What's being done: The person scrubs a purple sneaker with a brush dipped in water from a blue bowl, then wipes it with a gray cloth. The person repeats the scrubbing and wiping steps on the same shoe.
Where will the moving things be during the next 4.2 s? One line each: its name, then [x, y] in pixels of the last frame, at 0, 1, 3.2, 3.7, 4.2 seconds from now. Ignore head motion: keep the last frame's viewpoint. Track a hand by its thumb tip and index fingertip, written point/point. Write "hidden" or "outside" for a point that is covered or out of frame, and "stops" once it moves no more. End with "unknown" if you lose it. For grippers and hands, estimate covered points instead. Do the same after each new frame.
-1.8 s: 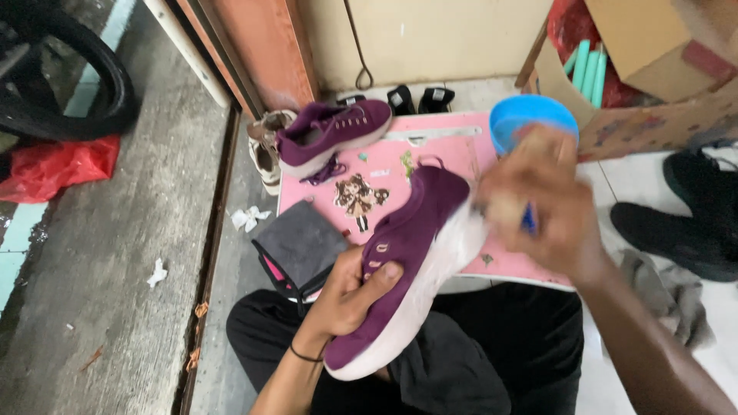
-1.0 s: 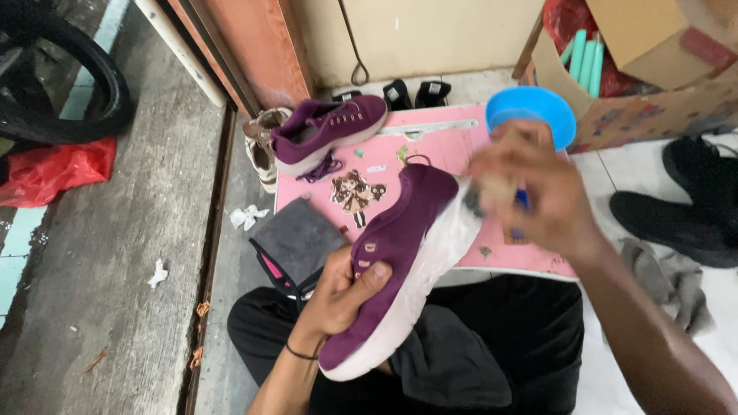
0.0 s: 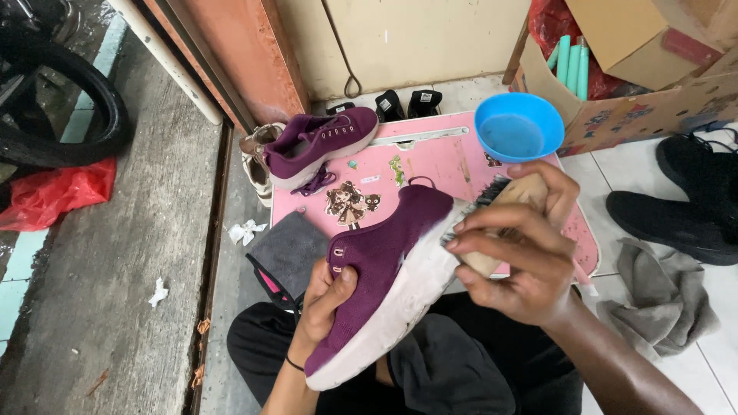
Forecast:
purple sneaker with white sole: [390, 282] [393, 272] [381, 233] stops
wooden brush with black bristles: [498, 221] [469, 231] [442, 251] [390, 332] [399, 321]
left hand: [354, 268]/[351, 284] [370, 265]/[371, 279] [355, 231]/[344, 257] [361, 225]/[356, 248] [362, 227]/[364, 246]
right hand: [454, 272]/[450, 248] [428, 278]/[421, 261] [410, 278]/[403, 274] [375, 388]/[365, 355] [373, 380]/[361, 368]

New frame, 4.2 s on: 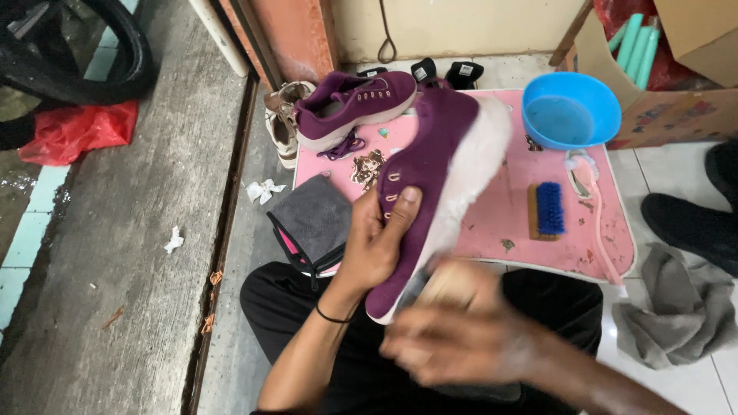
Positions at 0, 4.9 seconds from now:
purple sneaker with white sole: [436, 196] [456, 194]
wooden brush with black bristles: [436, 295] [513, 218]
left hand: [415, 191]/[412, 212] [442, 188]/[440, 208]
right hand: [402, 350]/[393, 336] [458, 275]/[454, 256]

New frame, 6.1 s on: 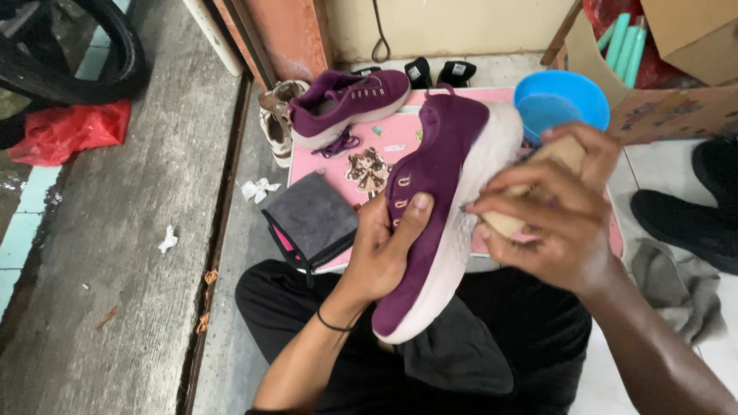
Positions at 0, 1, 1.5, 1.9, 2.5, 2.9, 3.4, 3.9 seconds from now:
purple sneaker with white sole: [445, 210] [394, 232] [302, 245] [226, 246] [309, 251] [344, 247] [328, 252] [352, 245]
wooden brush with black bristles: [530, 187] [510, 168] [465, 197] [442, 201] stops
gray cloth with black trim and pink underside: [309, 220] [309, 220] [309, 220] [309, 220] [366, 155] [345, 168] [367, 231] [441, 292]
left hand: [420, 196]/[416, 219] [359, 212]/[371, 219] [251, 242]/[262, 251] [170, 269]/[185, 279] [278, 275]/[270, 301] [326, 250]/[311, 282] [322, 253]/[310, 282] [327, 243]/[323, 268]
right hand: [473, 237]/[466, 229] [551, 165]/[535, 138] [516, 181]/[499, 167] [378, 213]/[374, 198] [412, 145]/[415, 124] [392, 188]/[391, 138] [384, 292]/[354, 245] [486, 284]/[473, 273]

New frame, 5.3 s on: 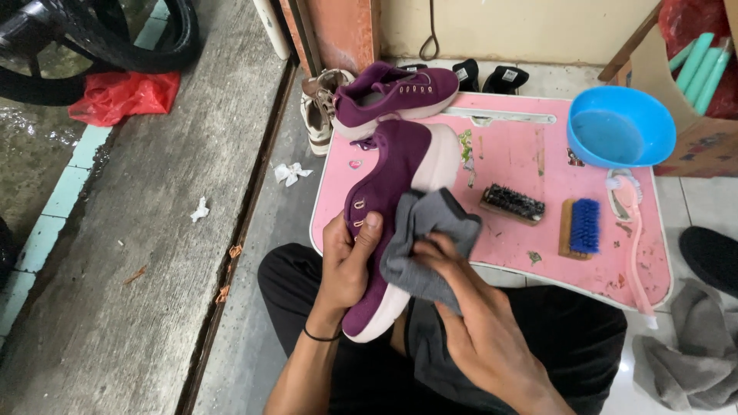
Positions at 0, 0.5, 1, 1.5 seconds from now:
purple sneaker with white sole: [392, 219] [427, 235] [406, 202] [387, 188]
gray cloth with black trim and pink underside: [427, 244] [584, 218] [435, 247] [417, 320]
left hand: [375, 214]/[368, 239] [406, 242]/[380, 267] [400, 214]/[381, 240] [363, 173]/[364, 193]
right hand: [445, 303]/[414, 256] [585, 231]/[602, 196] [449, 287]/[420, 251] [428, 380]/[389, 330]

